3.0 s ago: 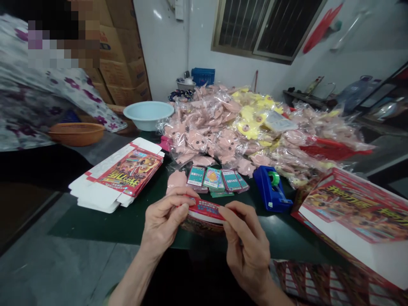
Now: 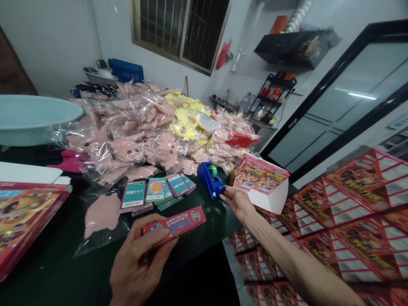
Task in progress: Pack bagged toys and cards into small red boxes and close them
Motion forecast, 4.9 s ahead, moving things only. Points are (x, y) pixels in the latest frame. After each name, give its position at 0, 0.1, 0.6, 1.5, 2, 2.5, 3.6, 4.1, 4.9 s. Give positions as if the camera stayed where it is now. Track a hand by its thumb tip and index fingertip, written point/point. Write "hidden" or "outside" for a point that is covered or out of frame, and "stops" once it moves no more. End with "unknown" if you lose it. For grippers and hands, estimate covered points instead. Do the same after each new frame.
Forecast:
small red printed box: (174, 225) (175, 225) (177, 225) (177, 233) (178, 232) (205, 239) (286, 176) (291, 179) hidden
small red printed box: (22, 217) (22, 217) (22, 217) (22, 217) (22, 217) (22, 217) hidden hidden outside
left hand: (168, 238)/(165, 232) (168, 238)/(165, 233) (170, 233)/(165, 228) (168, 236)/(185, 223) (177, 230)/(182, 221) (183, 218)/(182, 198) (274, 173)/(277, 170) (280, 178)/(284, 168) outside
right hand: (225, 184)/(227, 189) (226, 187)/(227, 192) (222, 200)/(223, 208) (184, 232)/(187, 251) (172, 252)/(180, 268) (236, 219)/(229, 203) (279, 206)/(273, 198) (294, 209)/(301, 203) (0, 203)/outside

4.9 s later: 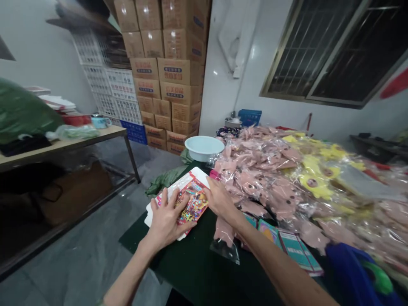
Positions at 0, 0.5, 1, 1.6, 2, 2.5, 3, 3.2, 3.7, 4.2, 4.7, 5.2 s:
small red printed box: (188, 202) (191, 222) outside (324, 296) outside outside outside outside outside outside outside outside
left hand: (191, 220)/(189, 197) (191, 225)/(175, 195) outside (291, 284)/(273, 247) (299, 279)/(306, 273) (311, 287)/(325, 300) outside/(363, 304) outside (323, 301)/outside outside outside outside
right hand: (206, 191)/(203, 181) (200, 190)/(202, 192) (324, 290)/(319, 300) (344, 287)/(365, 271) outside outside outside outside outside outside outside outside

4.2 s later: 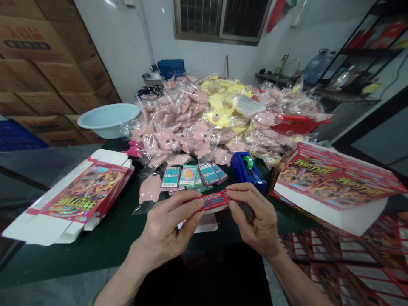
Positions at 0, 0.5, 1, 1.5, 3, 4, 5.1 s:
small red printed box: (212, 205) (214, 206) (214, 207) (214, 210) (198, 208) (198, 201) (200, 212)
left hand: (198, 212)/(207, 204) (195, 215)/(205, 206) (201, 213)/(208, 209) (206, 228)/(211, 209) (199, 208)/(191, 193) (197, 202)/(184, 188) (199, 214)/(201, 203)
right hand: (232, 203)/(225, 197) (219, 211)/(225, 200) (219, 210)/(224, 203) (225, 217)/(227, 194) (268, 183)/(268, 175) (263, 183)/(260, 186) (203, 217)/(206, 230)

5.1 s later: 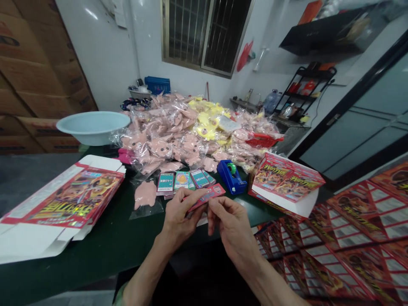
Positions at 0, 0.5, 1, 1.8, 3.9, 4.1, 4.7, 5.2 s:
small red printed box: (205, 199) (205, 196) (202, 197) (197, 201) hidden hidden (192, 207) (200, 227)
bagged yellow toy: (207, 127) (207, 127) (207, 127) (207, 127) (206, 123) (215, 136) (195, 189) (184, 216)
left hand: (203, 203)/(207, 191) (200, 203)/(208, 193) (194, 196)/(199, 189) unknown
right hand: (211, 199)/(212, 211) (209, 197)/(209, 210) (201, 213)/(205, 220) (196, 179)/(198, 193) (204, 129)/(205, 130) (211, 138)/(208, 134) (213, 185)/(216, 153) (211, 230)/(203, 223)

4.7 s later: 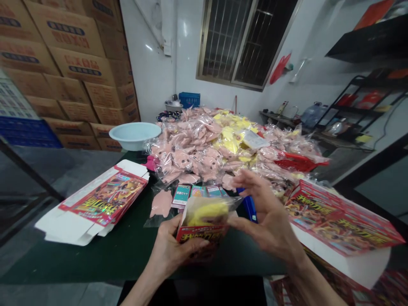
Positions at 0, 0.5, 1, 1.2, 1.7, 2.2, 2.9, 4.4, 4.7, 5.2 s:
small red printed box: (203, 231) (208, 261) (168, 292) (167, 295) (168, 298) (167, 290) (165, 291) (188, 245) (191, 234) (192, 238)
bagged yellow toy: (209, 211) (191, 242) (166, 288) (163, 290) (164, 295) (166, 285) (171, 282) (181, 251) hidden hidden
picture card with orange circle: (198, 192) (198, 192) (198, 192) (198, 192) (198, 192) (198, 192) (197, 194) (200, 196) (228, 196) hidden
left hand: (206, 240)/(203, 225) (210, 278)/(205, 264) (172, 305)/(174, 284) outside/(171, 282) outside/(169, 285) (168, 303)/(170, 278) (164, 305)/(169, 276) (185, 262)/(183, 251) (190, 253)/(189, 235) (195, 257)/(194, 237)
right hand: (228, 216)/(235, 180) (219, 274)/(210, 263) (179, 208)/(180, 198) (181, 204)/(183, 202) (195, 182)/(186, 177) (197, 208)/(198, 198) (199, 203)/(200, 201) (206, 190)/(200, 188) (237, 189)/(239, 179) (201, 243)/(197, 227)

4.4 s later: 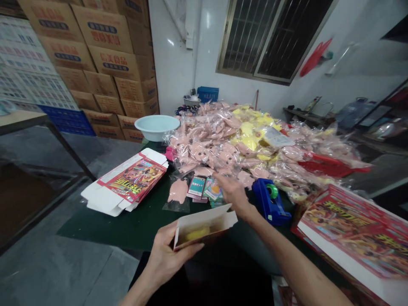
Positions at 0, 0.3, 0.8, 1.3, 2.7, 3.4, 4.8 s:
small red printed box: (203, 229) (206, 220) (208, 223) (210, 214) (209, 219) (207, 215) (207, 226)
picture card with orange circle: (215, 187) (245, 188) hidden hidden hidden hidden hidden
left hand: (200, 244)/(198, 234) (205, 236)/(204, 221) (209, 241)/(209, 223) (201, 226)/(190, 208) (194, 212)/(197, 205) (195, 216)/(198, 212) (200, 233)/(213, 226)
right hand: (222, 183)/(215, 180) (259, 181)/(262, 171) (217, 228)/(214, 213) (231, 216)/(242, 199) (229, 217)/(225, 209) (227, 222)/(223, 216) (225, 241)/(221, 228)

